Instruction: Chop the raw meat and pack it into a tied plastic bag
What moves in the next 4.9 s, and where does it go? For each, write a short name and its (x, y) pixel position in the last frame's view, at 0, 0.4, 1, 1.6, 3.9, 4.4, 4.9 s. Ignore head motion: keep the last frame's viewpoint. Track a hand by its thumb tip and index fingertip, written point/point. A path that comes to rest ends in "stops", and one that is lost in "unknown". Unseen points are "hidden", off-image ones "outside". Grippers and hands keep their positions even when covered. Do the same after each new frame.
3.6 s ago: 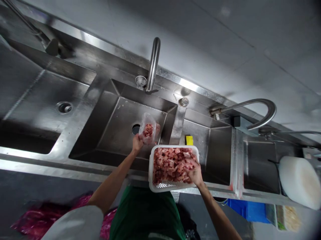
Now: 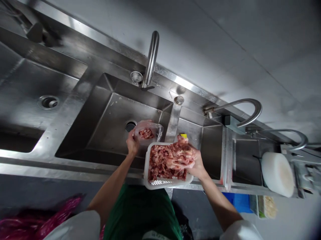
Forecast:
pile of chopped raw meat: (173, 159) (165, 162) (165, 162) (170, 162) (169, 165) stops
right hand: (173, 160)/(176, 155) (146, 136)/(146, 135) (159, 134)/(154, 132) (163, 168)/(164, 156) unknown

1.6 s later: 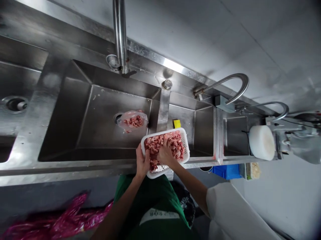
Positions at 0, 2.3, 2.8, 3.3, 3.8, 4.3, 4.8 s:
white perforated plastic basket: (166, 152) (165, 153) (165, 153) (165, 153) (165, 153) (167, 162) (159, 149)
pile of chopped raw meat: (165, 148) (164, 151) (164, 151) (164, 151) (165, 150) (166, 158) (159, 148)
left hand: (148, 150)/(144, 142) (135, 131)/(134, 133) (131, 136)/(130, 137) unknown

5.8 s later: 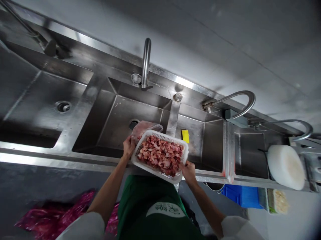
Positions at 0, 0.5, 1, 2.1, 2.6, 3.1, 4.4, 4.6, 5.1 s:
white perforated plastic basket: (160, 156) (156, 153) (154, 154) (155, 152) (156, 152) (158, 153) (156, 145) stops
clear plastic bag: (144, 129) (141, 128) (140, 125) (138, 124) (139, 126) stops
pile of chopped raw meat: (160, 155) (157, 153) (155, 152) (155, 150) (156, 150) (159, 152) (156, 145) stops
left hand: (134, 137)/(136, 140) (138, 138)/(139, 137) (138, 141)/(140, 136) (132, 139)/(132, 144) (131, 141)/(130, 147) (135, 142)/(133, 147) (135, 140)/(135, 139) (134, 139)/(137, 137) (136, 138)/(139, 135)
right hand: (180, 163)/(180, 166) (176, 159)/(176, 160) (176, 148)/(181, 153) (157, 131)/(155, 130) (176, 146)/(178, 146) (174, 153)/(177, 155) (168, 143)/(170, 143) stops

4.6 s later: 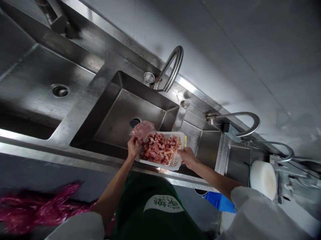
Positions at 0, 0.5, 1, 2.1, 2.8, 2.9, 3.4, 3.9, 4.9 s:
pile of chopped raw meat: (159, 149) (157, 149) (159, 146) (157, 147) (157, 147) (157, 148) (157, 144) (155, 142) (153, 140)
left hand: (138, 141)/(140, 139) (140, 140)/(142, 137) (139, 140)/(143, 137) (160, 164)/(170, 152) (152, 151)/(154, 143) (151, 147)/(152, 139) (155, 155)/(154, 137) (149, 140)/(148, 131) (149, 138)/(153, 131)

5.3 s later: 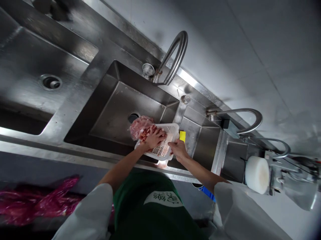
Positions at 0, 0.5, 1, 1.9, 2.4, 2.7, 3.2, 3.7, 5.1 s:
white perforated plastic basket: (158, 141) (158, 142) (158, 143) (156, 142) (160, 139) (156, 124) (152, 120) (156, 127) (170, 158)
clear plastic bag: (141, 127) (141, 127) (142, 126) (143, 125) (144, 125) (142, 121) (136, 120) (137, 128) (142, 131)
pile of chopped raw meat: (149, 135) (149, 138) (149, 137) (149, 137) (153, 138) (148, 125) (143, 122) (147, 131) (142, 128)
left hand: (162, 142)/(167, 139) (148, 135)/(152, 132) (135, 138)/(133, 132) unknown
right hand: (168, 144)/(170, 143) (168, 145)/(170, 145) (167, 145)/(169, 145) (166, 146)/(166, 145) (168, 142)/(169, 142) (161, 125)/(163, 125) (157, 119)/(158, 118) (159, 127)/(160, 127) (185, 168)/(185, 167)

